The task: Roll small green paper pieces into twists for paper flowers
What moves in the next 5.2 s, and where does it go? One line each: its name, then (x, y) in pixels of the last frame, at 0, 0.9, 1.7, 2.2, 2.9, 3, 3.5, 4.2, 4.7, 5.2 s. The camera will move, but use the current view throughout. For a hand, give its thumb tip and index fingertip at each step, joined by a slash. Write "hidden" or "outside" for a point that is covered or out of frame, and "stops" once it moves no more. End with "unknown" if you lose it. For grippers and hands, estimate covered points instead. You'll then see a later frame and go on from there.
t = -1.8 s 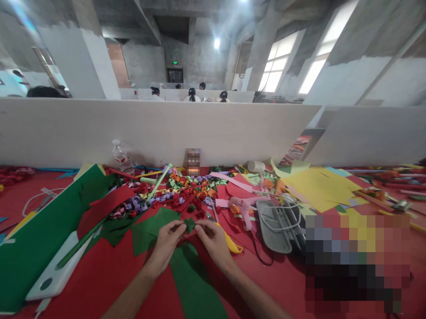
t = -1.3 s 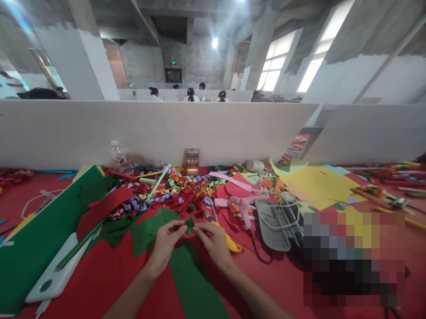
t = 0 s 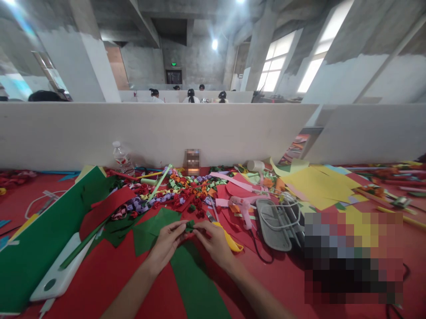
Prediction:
left hand: (187, 225)/(187, 221) (191, 229)/(190, 224) (191, 232)/(195, 231) (190, 226)/(196, 230) (191, 228)/(193, 226) (191, 228)/(192, 226) (189, 226)/(188, 226) (189, 228)/(189, 225) (189, 229)/(187, 225) (188, 228)/(186, 224)

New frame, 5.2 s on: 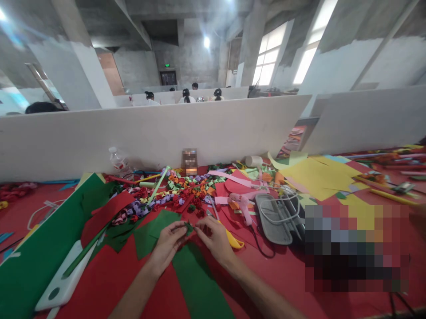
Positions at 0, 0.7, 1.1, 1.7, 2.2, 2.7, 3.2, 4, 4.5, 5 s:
left hand: (188, 228)/(185, 224) (188, 233)/(189, 232) (186, 230)/(187, 228) (190, 230)/(189, 226) (189, 228)/(190, 224) (188, 229)/(191, 222) (187, 230)/(189, 227) stops

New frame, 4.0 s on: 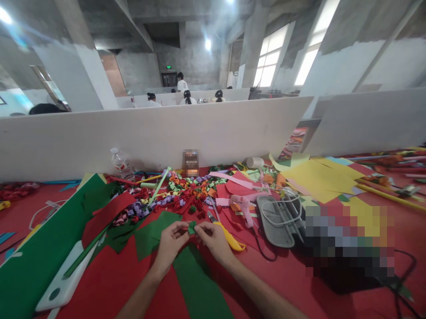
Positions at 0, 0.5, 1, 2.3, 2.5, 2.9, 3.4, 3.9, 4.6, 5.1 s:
left hand: (190, 231)/(188, 227) (191, 232)/(190, 231) (187, 229)/(189, 229) (191, 231)/(190, 229) (184, 225)/(182, 221) (188, 229)/(187, 225) (189, 228)/(188, 225) (187, 227)/(188, 221) (191, 230)/(195, 223) (193, 234)/(198, 229)
right hand: (195, 226)/(194, 234) (195, 227)/(195, 235) (197, 226)/(193, 229) (197, 227)/(194, 228) (201, 223)/(197, 221) (196, 229)/(194, 230) (196, 228)/(194, 227) (196, 231)/(192, 230) (198, 235)/(192, 234) (198, 239)/(198, 240)

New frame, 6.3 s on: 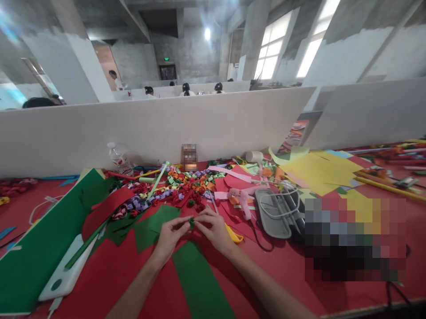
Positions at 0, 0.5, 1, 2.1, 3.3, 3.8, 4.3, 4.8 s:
right hand: (196, 221)/(192, 222) (194, 225)/(191, 225) (193, 227)/(191, 226) (194, 226)/(188, 225) (192, 232)/(192, 230) (194, 223)/(191, 224) (194, 226)/(192, 228) (195, 228)/(191, 228)

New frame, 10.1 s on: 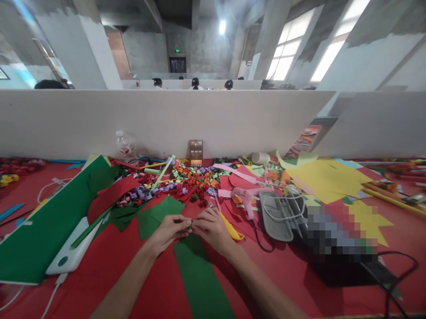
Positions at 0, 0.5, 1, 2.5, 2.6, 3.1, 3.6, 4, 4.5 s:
small green paper piece: (191, 226) (190, 226) (190, 213) (192, 217) stops
left hand: (191, 222)/(190, 224) (190, 222)/(190, 223) (186, 213)/(188, 207) (191, 217)/(191, 213) stops
right hand: (193, 226)/(190, 227) (191, 226)/(189, 227) (202, 217)/(197, 210) (197, 217)/(195, 219) (197, 217)/(195, 219) (199, 219)/(196, 218) stops

